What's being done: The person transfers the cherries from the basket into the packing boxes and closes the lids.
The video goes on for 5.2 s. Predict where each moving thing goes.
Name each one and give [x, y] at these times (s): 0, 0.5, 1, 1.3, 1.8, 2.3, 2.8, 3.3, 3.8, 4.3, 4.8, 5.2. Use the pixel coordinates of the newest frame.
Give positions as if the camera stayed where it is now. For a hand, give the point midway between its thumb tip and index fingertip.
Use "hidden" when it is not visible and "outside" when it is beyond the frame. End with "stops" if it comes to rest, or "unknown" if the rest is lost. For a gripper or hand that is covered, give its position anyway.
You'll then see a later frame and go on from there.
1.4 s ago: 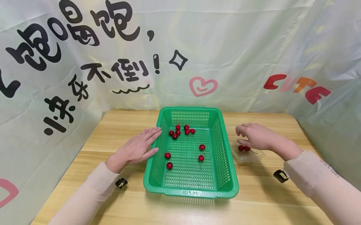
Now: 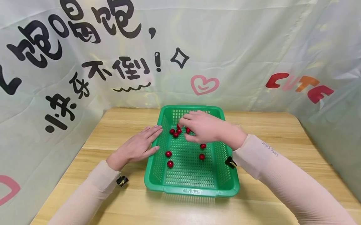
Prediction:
red cherry: [169, 154] [169, 154] [169, 154] [169, 154] [169, 155] [173, 156] [174, 153] [176, 147] [183, 137] [195, 132] [209, 129] [220, 130]
right hand: [186, 132] [175, 144] [170, 154] [169, 156] [170, 158] [175, 158] [175, 154] [178, 149] [187, 140] [198, 135] [212, 133] [222, 134]

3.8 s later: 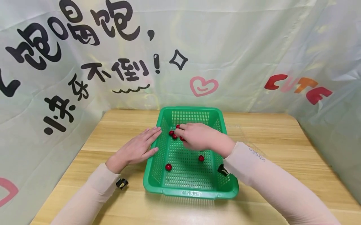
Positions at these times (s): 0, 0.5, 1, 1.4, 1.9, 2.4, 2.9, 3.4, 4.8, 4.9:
red cherry: [182, 139] [193, 134] [208, 131] [219, 132] [234, 135] [246, 142] [250, 152] [248, 155] [239, 152] [239, 152]
right hand: [185, 141] [196, 136] [210, 134] [221, 136] [236, 140] [247, 146] [251, 155] [250, 157] [211, 131] [208, 130]

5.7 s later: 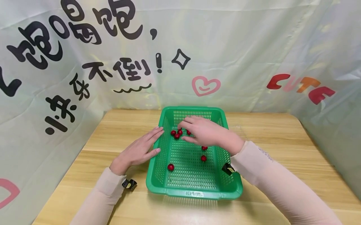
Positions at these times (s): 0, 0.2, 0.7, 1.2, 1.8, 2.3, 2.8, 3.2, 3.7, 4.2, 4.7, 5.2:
red cherry: [171, 167] [171, 167] [171, 167] [171, 167] [171, 167] [171, 167] [172, 169] [172, 163] [172, 156] [173, 149] [178, 141] [190, 133]
right hand: [183, 135] [180, 138] [174, 146] [171, 154] [171, 167] [173, 170] [173, 173] [175, 166] [174, 160] [175, 153] [181, 145] [193, 137]

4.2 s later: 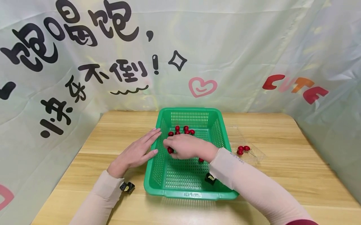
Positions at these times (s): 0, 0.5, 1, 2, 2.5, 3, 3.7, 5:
red cherry: [170, 150] [176, 142] [188, 134] [216, 128] [231, 133] [240, 139] [247, 150] [244, 156]
right hand: [172, 154] [178, 146] [190, 138] [217, 132] [234, 135] [242, 142] [248, 153] [246, 152]

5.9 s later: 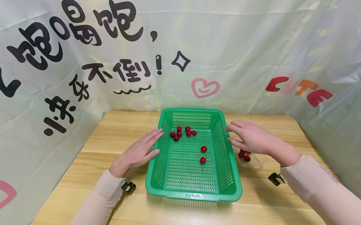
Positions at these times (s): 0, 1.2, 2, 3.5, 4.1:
right hand: [230, 137] [195, 133] [193, 143] [200, 147] [201, 145]

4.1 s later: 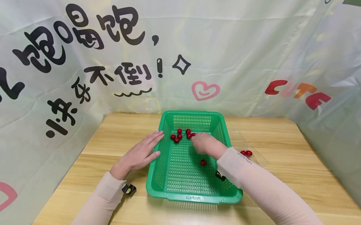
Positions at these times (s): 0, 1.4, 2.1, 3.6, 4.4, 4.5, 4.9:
red cherry: hidden [190, 135] [207, 129] [250, 148] [249, 161] [249, 161] [249, 170]
right hand: [201, 147] [196, 134] [211, 129] [250, 150] [250, 163] [250, 163] [251, 160]

